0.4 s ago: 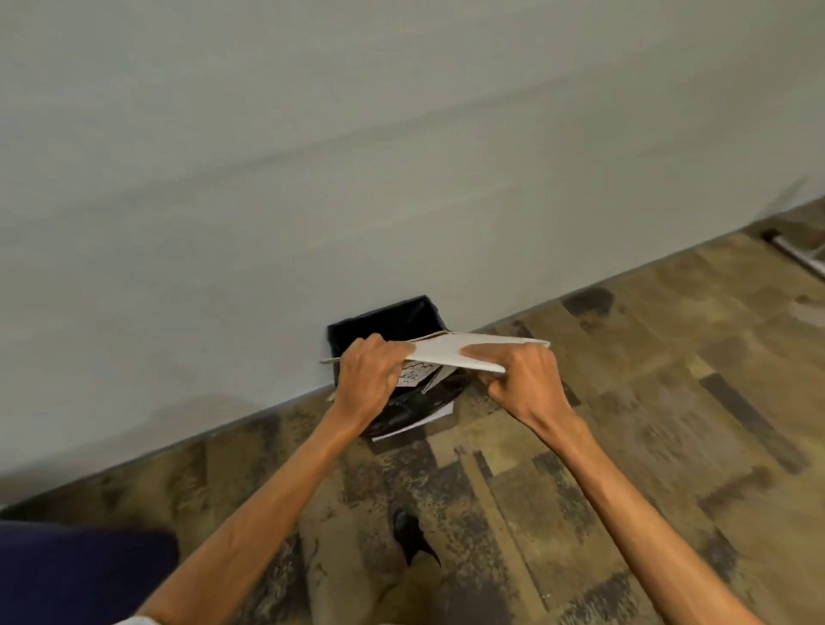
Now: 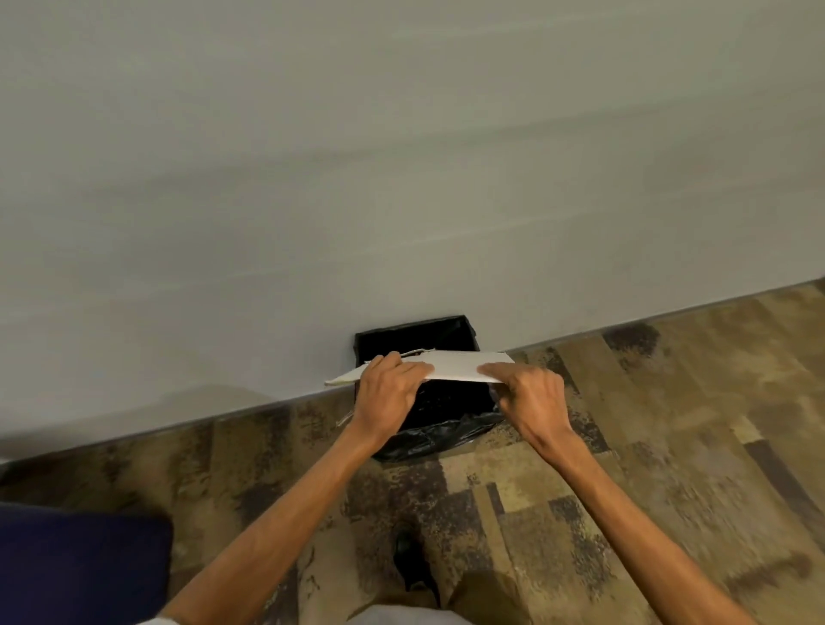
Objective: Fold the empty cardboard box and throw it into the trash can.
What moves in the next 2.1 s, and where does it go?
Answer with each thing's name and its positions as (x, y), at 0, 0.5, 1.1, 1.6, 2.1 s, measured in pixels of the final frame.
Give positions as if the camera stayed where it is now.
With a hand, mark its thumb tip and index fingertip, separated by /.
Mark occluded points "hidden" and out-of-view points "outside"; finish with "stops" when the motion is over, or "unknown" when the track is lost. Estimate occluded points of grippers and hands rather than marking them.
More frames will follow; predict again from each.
flattened white cardboard box: (436, 366) (427, 330) (428, 337) (427, 338) (419, 338)
left hand: (418, 378)/(429, 369) (387, 343)/(391, 323) (397, 348)/(401, 335) (400, 352)/(406, 338) (404, 330)/(404, 333)
right hand: (503, 395)/(483, 370) (472, 358)/(450, 337) (460, 347)/(454, 340) (457, 338)/(446, 339) (421, 326)/(422, 320)

